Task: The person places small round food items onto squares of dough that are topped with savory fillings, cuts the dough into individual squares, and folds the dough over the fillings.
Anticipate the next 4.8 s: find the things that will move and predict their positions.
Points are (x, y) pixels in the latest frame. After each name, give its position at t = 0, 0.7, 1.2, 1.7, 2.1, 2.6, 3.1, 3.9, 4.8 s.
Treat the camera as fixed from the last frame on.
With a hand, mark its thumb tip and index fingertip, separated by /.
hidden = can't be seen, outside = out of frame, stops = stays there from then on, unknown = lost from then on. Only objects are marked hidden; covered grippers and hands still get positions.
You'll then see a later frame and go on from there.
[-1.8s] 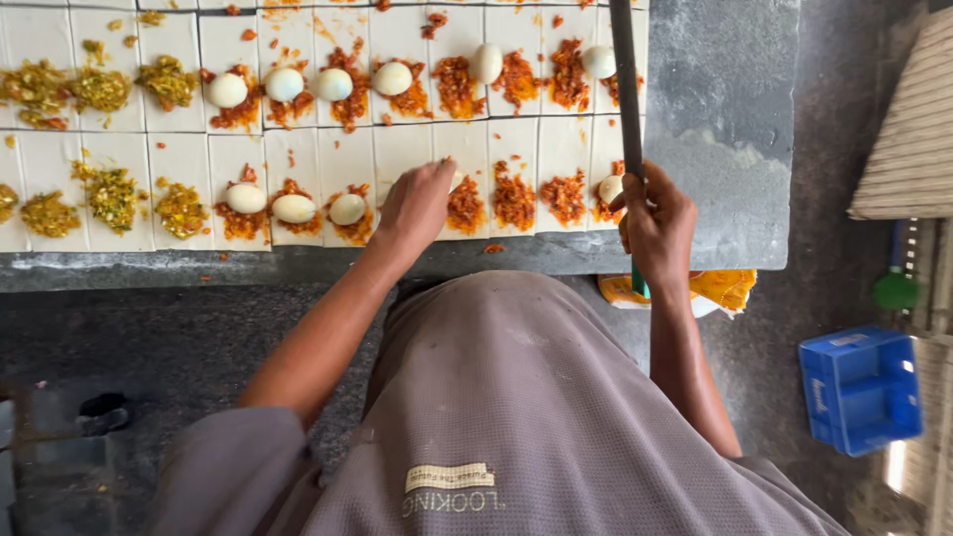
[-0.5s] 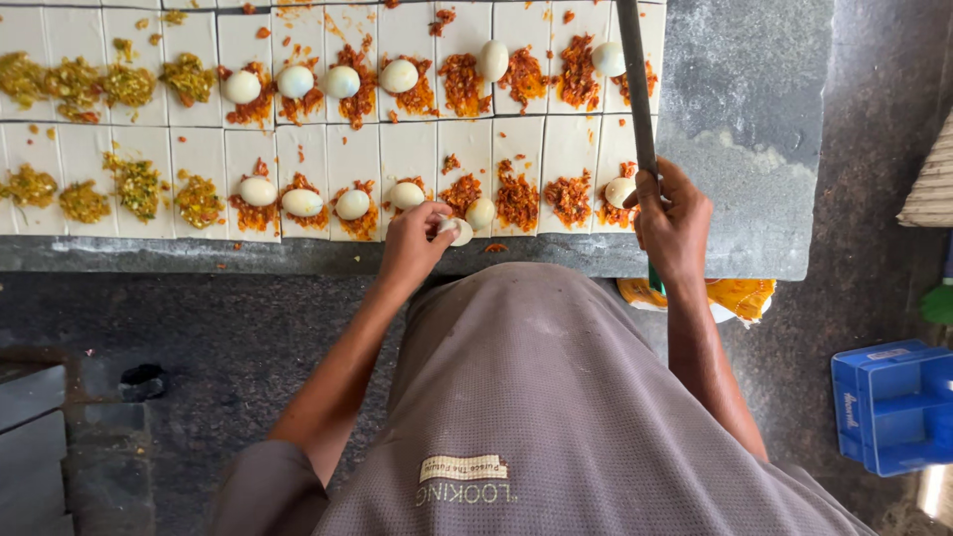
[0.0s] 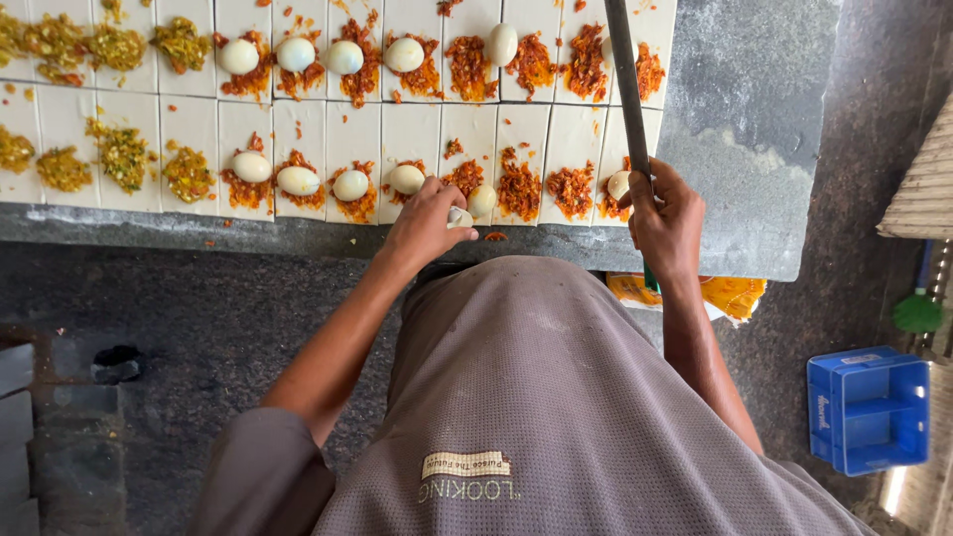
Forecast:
long knife with green handle: (633, 119) (635, 122) (640, 126) (655, 126) (648, 121) (630, 113) (625, 97) (521, 36) (508, 57)
boiled egg half with yolk stain: (459, 217) (460, 226) (494, 183) (524, 175) (521, 180) (530, 184) stops
peeled boiled egg: (502, 45) (502, 45) (502, 45) (502, 45) (502, 45) (502, 45) (521, 26) (505, 34) (497, 42)
left hand: (475, 237)/(460, 205) (466, 245)/(460, 216) (513, 194)/(494, 181) (531, 201)/(521, 175) (507, 201)/(515, 178) (467, 196)/(489, 190) (526, 59)/(515, 28) (482, 13)/(504, 15) (471, 17)/(500, 9)
right hand: (635, 178)/(634, 162) (637, 176)/(638, 160) (641, 182)/(642, 164) (651, 192)/(649, 177) (645, 183)/(647, 168) (635, 173)/(639, 161) (628, 154)/(628, 142) (557, 113)/(562, 98) (553, 140)/(559, 148)

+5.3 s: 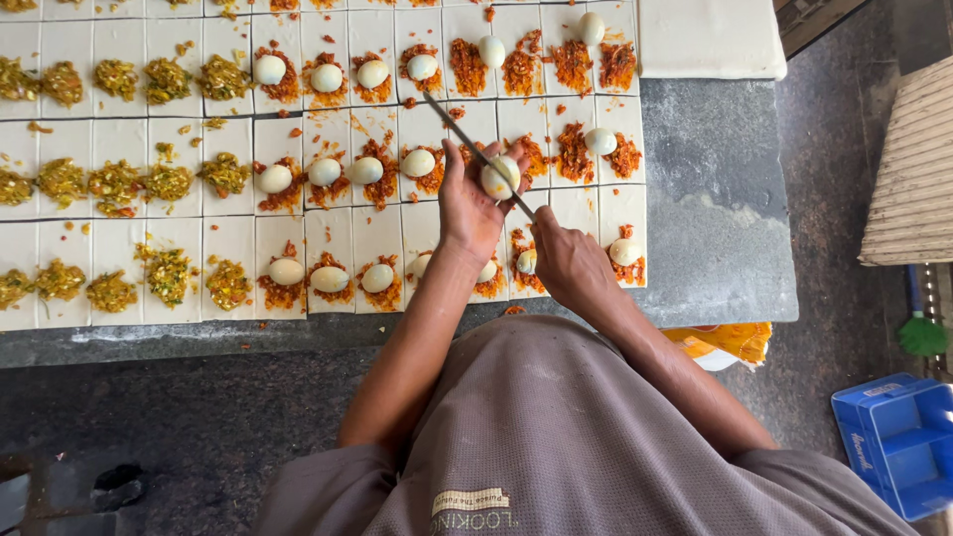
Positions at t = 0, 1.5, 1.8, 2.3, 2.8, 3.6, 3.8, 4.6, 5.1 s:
long knife with green handle: (499, 174) (574, 89) (567, 89) (515, 110) (483, 108) (487, 129) (490, 121) (478, 120) (479, 123)
peeled boiled egg: (500, 177) (494, 127) stops
peeled boiled egg: (491, 51) (491, 51) (471, 64) (438, 85) (463, 107) (458, 102) (483, 123) (487, 136) (492, 139)
left hand: (446, 143)/(499, 145) (474, 94)/(470, 85) (459, 40)/(449, 20) (423, 70)/(440, 58) (442, 88)/(459, 75) (444, 82)/(455, 72) (463, 104)/(480, 91) (462, 116)/(489, 105) (446, 111)/(492, 99)
right hand: (536, 230)/(544, 237) (570, 138)/(571, 152) (566, 144)/(566, 159) (537, 173)/(535, 178) (514, 186)/(525, 192) (528, 208)/(534, 212) (525, 197)/(535, 203) (515, 194)/(525, 197) (514, 196)/(527, 200)

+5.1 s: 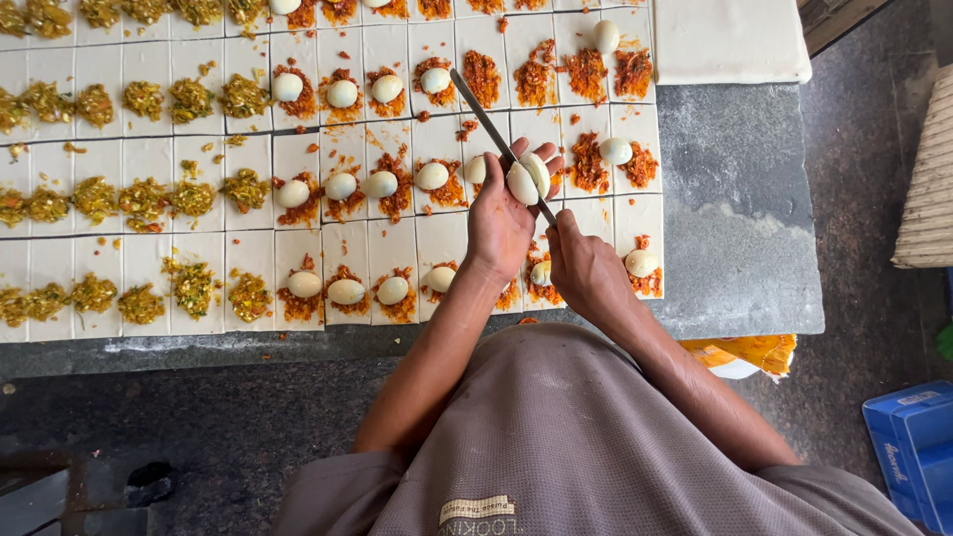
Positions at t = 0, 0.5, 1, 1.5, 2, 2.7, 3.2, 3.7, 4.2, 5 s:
long knife with green handle: (515, 164) (571, 148) (554, 119) (555, 113) (561, 114) (554, 117) (556, 122) (560, 119) (550, 109) (539, 123)
peeled boiled egg: (529, 179) (500, 170) (417, 37) (433, 13) (488, 34) stops
boiled egg half: hidden (484, 187) (455, 108) (427, 33) stops
left hand: (484, 156)/(528, 140) (499, 173)/(507, 160) (422, 61)/(424, 42) (443, 59)/(449, 43) (486, 77)/(485, 47) (441, 75)/(438, 71) (442, 85)/(435, 78) (444, 83)/(434, 78) (308, 258)/(293, 256) (400, 99)/(388, 72)
right hand: (550, 234)/(563, 237) (576, 205)/(583, 214) (560, 177)/(562, 193) (558, 165)/(559, 180) (562, 168)/(561, 181) (555, 170)/(557, 179) (557, 173)/(557, 181) (560, 169)/(560, 178) (555, 165)/(559, 177) (546, 174)/(549, 184)

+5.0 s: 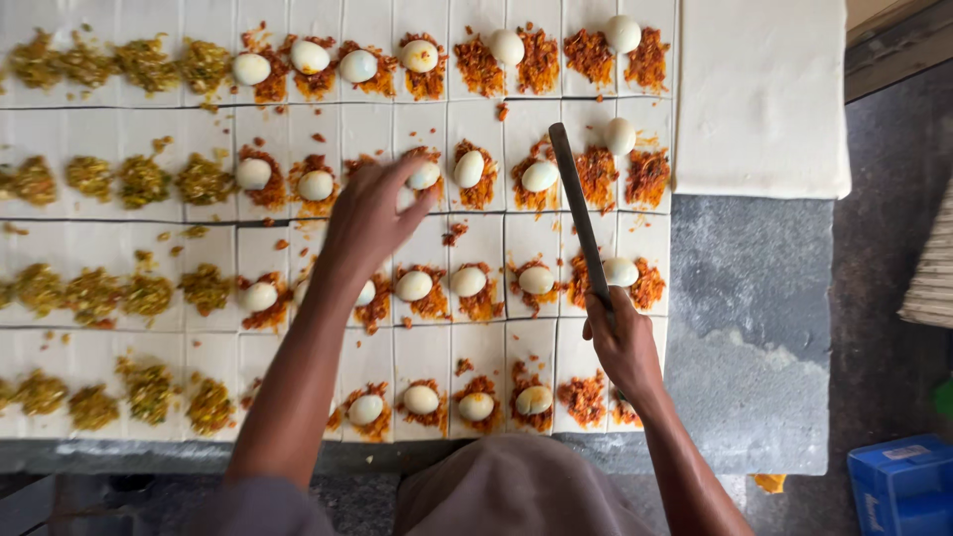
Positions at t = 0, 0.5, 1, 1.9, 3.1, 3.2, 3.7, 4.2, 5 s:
long knife with green handle: (585, 235) (639, 230) (577, 209) (519, 268) (507, 248) (507, 245) (538, 256) (581, 228) (582, 196)
peeled boiled egg: (506, 48) (514, 33) (512, 164) (483, 272) (493, 321) (494, 326) (501, 299) (471, 179) outside
boiled egg half: hidden hidden hidden hidden hidden hidden (499, 273) (473, 194) (449, 15)
left hand: (429, 202)/(416, 166) (508, 55)/(522, 33) (497, 134)/(517, 136) (455, 220)/(488, 207) (466, 252)/(516, 228) (466, 255)/(519, 230) (473, 244)/(517, 233) (488, 174)/(487, 156) (431, 2)/outside
right hand: (590, 300)/(590, 304) (623, 281)/(616, 282) (591, 283)/(592, 286) (561, 369)/(572, 370) (551, 346)/(568, 345) (550, 345)/(567, 338) (565, 332)/(574, 327) (588, 294)/(595, 307) (575, 258)/(568, 268)

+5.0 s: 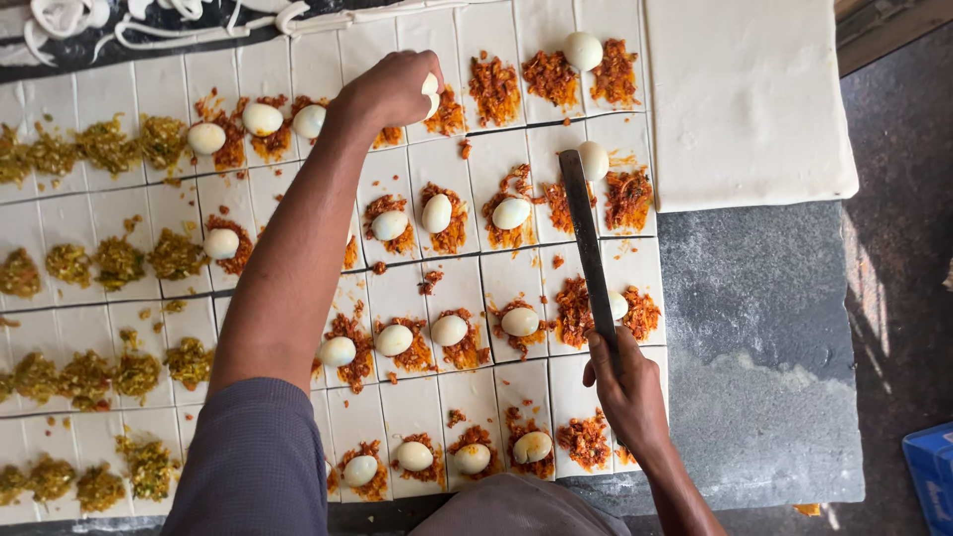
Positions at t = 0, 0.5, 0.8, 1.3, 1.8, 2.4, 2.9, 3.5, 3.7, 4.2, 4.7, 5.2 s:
long knife with green handle: (593, 272) (584, 271) (612, 258) (702, 286) (672, 305) (582, 406) (546, 421) (568, 412) (567, 423) (573, 428) (768, 375) (768, 267)
peeled boiled egg: (429, 89) (467, 78) (471, 96) (510, 125) stops
peeled boiled egg: (593, 161) (593, 161) (593, 161) (578, 163) (585, 221) (550, 348) (538, 375) (567, 387) (566, 388) (560, 396) (523, 272) (531, 155)
left hand: (411, 104)/(435, 86) (473, 97)/(477, 63) (463, 108)/(472, 78) (567, 179)/(586, 151) (575, 192)/(582, 190) (536, 324)/(546, 314) (514, 352)/(538, 339) (541, 370)/(577, 361) (532, 371)/(577, 360) (511, 382)/(571, 372) (532, 287)/(530, 260) (523, 169)/(552, 144)
right hand: (596, 341)/(589, 346) (582, 344)/(575, 344) (606, 335)/(596, 331) (672, 349)/(662, 346) (673, 392)/(655, 386) (611, 480)/(623, 479) (594, 503)/(608, 505) (604, 491)/(618, 492) (604, 497)/(618, 494) (611, 487)/(624, 479) (758, 417)/(746, 417) (757, 320)/(739, 327)

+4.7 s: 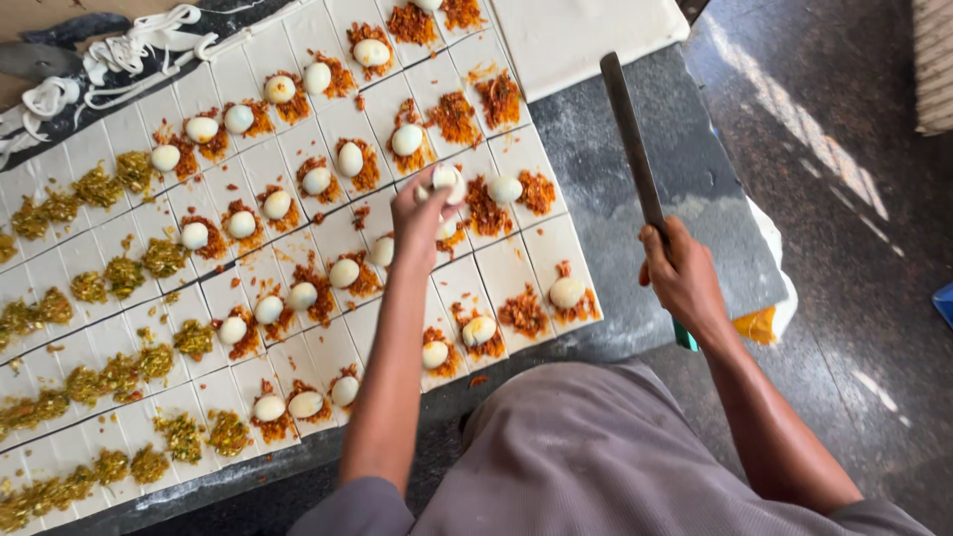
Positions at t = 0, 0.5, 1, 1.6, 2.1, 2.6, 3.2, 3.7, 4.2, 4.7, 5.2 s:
long knife with green handle: (646, 194) (629, 107) (628, 101) (646, 119) (598, 162) (523, 271) (495, 301) (478, 300) (492, 287) (538, 287) (623, 249)
peeled boiled egg: (447, 185) (452, 52) (480, 101) (520, 172) stops
boiled egg half: hidden hidden (458, 68) (470, 198) stops
peeled boiled egg: (505, 189) (505, 189) (505, 189) (505, 189) (509, 217) (502, 276) (488, 295) (474, 291) (490, 287) (506, 299) (485, 229)
left hand: (448, 188)/(445, 169) (428, 102)/(447, 76) (446, 120)/(452, 94) (495, 153)/(498, 136) (513, 235)/(511, 207) (459, 248)/(489, 254) (472, 273)/(480, 259) (454, 272)/(464, 257) (461, 265)/(488, 252) (489, 278)/(504, 266) (476, 233)/(491, 206)
right hand: (646, 232)/(645, 241) (628, 152)/(624, 169) (624, 143)/(621, 162) (636, 147)/(634, 164) (605, 221)/(602, 230) (575, 333)/(587, 333) (551, 368)/(564, 368) (538, 365)/(550, 365) (545, 344)/(557, 344) (571, 343)/(584, 341) (630, 294)/(635, 305)

